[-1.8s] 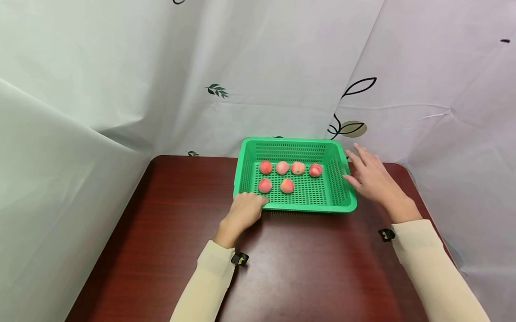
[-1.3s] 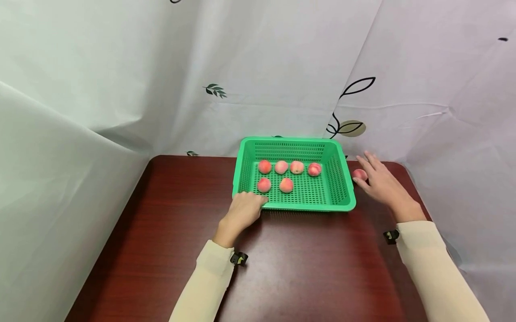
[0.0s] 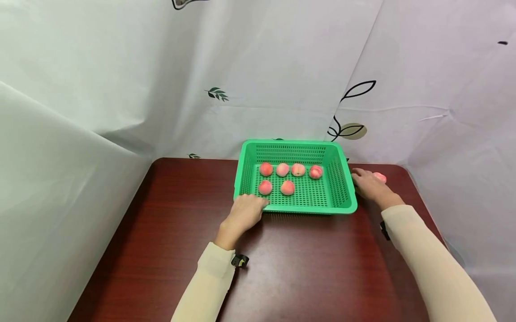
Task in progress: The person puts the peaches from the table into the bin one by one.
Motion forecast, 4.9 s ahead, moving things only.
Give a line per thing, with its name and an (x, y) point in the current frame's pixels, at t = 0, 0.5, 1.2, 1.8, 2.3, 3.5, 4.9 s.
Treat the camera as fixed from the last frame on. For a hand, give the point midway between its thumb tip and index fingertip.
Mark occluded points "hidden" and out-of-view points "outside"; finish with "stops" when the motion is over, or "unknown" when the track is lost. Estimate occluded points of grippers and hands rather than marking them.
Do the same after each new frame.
right hand: (350, 183) (350, 182) (349, 180) (359, 168) (346, 164) (313, 183) unknown

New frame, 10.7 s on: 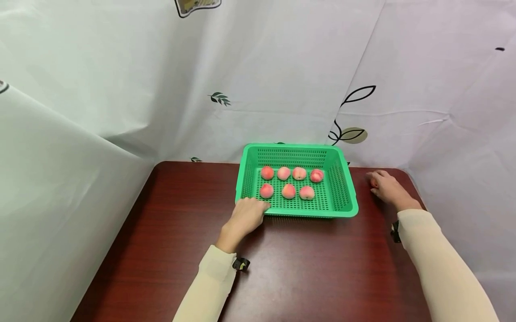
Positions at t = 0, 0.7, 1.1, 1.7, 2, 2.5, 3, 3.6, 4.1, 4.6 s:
pink-red peach: (376, 182) (379, 185) (379, 183) (363, 172) (352, 169) (331, 172) (322, 180) (323, 186) (320, 190) hidden
right hand: (371, 183) (375, 186) (374, 185) (357, 173) (345, 170) (323, 174) (315, 185) (321, 192) (318, 195) unknown

